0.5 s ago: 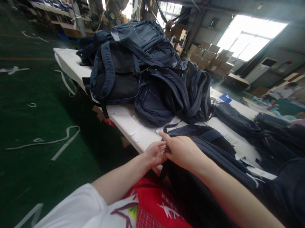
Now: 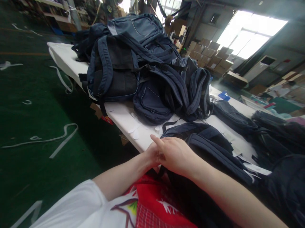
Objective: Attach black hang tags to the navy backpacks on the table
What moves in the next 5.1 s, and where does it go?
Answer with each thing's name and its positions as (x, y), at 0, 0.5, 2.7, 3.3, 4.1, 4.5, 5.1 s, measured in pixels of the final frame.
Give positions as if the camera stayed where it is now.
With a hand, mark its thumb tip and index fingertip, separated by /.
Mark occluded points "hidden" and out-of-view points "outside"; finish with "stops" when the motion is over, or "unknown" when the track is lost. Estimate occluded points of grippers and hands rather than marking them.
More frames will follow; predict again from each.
navy backpack: (207, 181) (207, 181) (226, 174) (211, 181) (214, 173) (286, 184) outside
navy backpack: (200, 131) (200, 131) (200, 131) (200, 131) (200, 131) (200, 131) (190, 153)
black hang tag bundle: hidden hidden (181, 145) (167, 147) hidden hidden hidden
right hand: (160, 156)/(152, 136) (164, 150)/(156, 136) outside (262, 225)/(255, 225) outside outside (242, 144)/(239, 144)

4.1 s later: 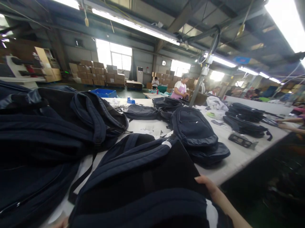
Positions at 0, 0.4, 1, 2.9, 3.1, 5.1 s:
navy backpack: (145, 187) (159, 157) (150, 124) stops
navy backpack: (124, 144) (124, 144) (130, 182) (127, 171) (130, 179) (131, 186)
right hand: (194, 180)/(188, 176) (202, 136)/(198, 135) (152, 132)/(151, 133) (147, 181)/(146, 173) (153, 158)/(155, 155) (143, 149)/(144, 151)

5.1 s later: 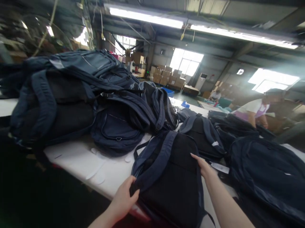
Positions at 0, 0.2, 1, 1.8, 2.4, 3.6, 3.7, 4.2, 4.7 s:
navy backpack: (169, 177) (169, 170) (169, 192) (164, 166) (143, 175) (137, 178) (136, 179) (132, 182) (129, 177)
left hand: (137, 190)/(138, 187) (134, 196)/(138, 188) (164, 160)/(173, 147) (218, 95)/(194, 101) (180, 187)/(180, 171) unknown
right hand: (189, 154)/(188, 156) (191, 151)/(191, 149) (199, 188)/(196, 186) (168, 206)/(166, 191) (198, 184)/(194, 184) (180, 186)/(180, 182) (182, 183)/(181, 182) (184, 156)/(183, 155) (202, 144)/(200, 146)

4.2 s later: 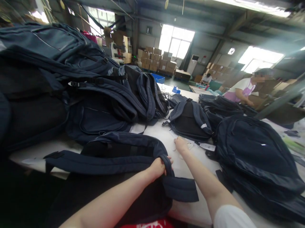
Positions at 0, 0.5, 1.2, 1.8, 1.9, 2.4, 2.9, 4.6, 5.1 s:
navy backpack: (119, 174) (114, 170) (114, 174) (119, 172) stops
black hang tag bundle: hidden hidden (198, 167) (202, 162) (204, 162) (189, 173) (191, 178) (175, 165) (189, 184)
left hand: (174, 160)/(172, 158) (174, 160)/(172, 160) (174, 162)/(172, 156) (175, 167)/(175, 166) (180, 167)/(183, 159) (186, 165)/(183, 149) (171, 156)/(177, 158) (179, 165)/(180, 157) (194, 186)/(196, 186)
right hand: (175, 142)/(174, 140) (191, 128)/(190, 130) (200, 146)/(200, 148) (201, 158)/(201, 157) (204, 157)/(203, 155) (187, 174)/(186, 166) (194, 175)/(190, 171) (196, 179)/(197, 179) (242, 176)/(227, 160)

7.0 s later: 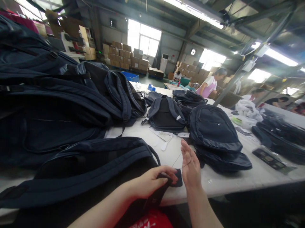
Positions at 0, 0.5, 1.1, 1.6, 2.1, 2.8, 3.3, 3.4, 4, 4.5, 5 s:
navy backpack: (91, 177) (91, 177) (96, 193) (91, 200) (87, 203) (87, 198) (91, 191) stops
black hang tag bundle: (160, 189) (141, 202) (137, 181) (136, 187) (136, 190) (137, 187) (138, 186) (139, 184) (143, 183) (149, 172) (158, 167)
left hand: (171, 183)/(177, 174) (156, 174)/(161, 183) (149, 159)/(152, 164) (149, 168)/(153, 175) (147, 170)/(152, 178) (151, 163)/(150, 173) (150, 165)/(148, 170) (150, 164)/(148, 169) (152, 172)/(155, 167) (154, 163)/(156, 159) (157, 155)/(162, 161)
right hand: (186, 152)/(184, 144) (161, 161)/(160, 162) (157, 152)/(154, 155) (157, 163)/(149, 159) (152, 168)/(146, 170) (149, 164)/(150, 168) (161, 157)/(161, 159) (164, 159)/(164, 160) (181, 162)/(182, 163) (175, 176)/(171, 163) (162, 172)/(154, 169)

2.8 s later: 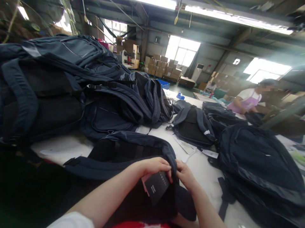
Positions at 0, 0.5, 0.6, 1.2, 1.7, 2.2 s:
black hang tag bundle: (156, 186) (158, 185) (158, 184) (163, 185) (168, 177) (180, 176)
left hand: (173, 169)/(170, 178) (173, 170)/(170, 175) (174, 169)/(170, 173) (173, 178)/(175, 174) (175, 170)/(177, 167) (180, 164)/(183, 171)
right hand: (170, 169)/(170, 173) (183, 168)/(182, 169) (186, 170)/(186, 171) (205, 181)/(207, 183) (197, 193)/(194, 178) (183, 182)/(176, 175)

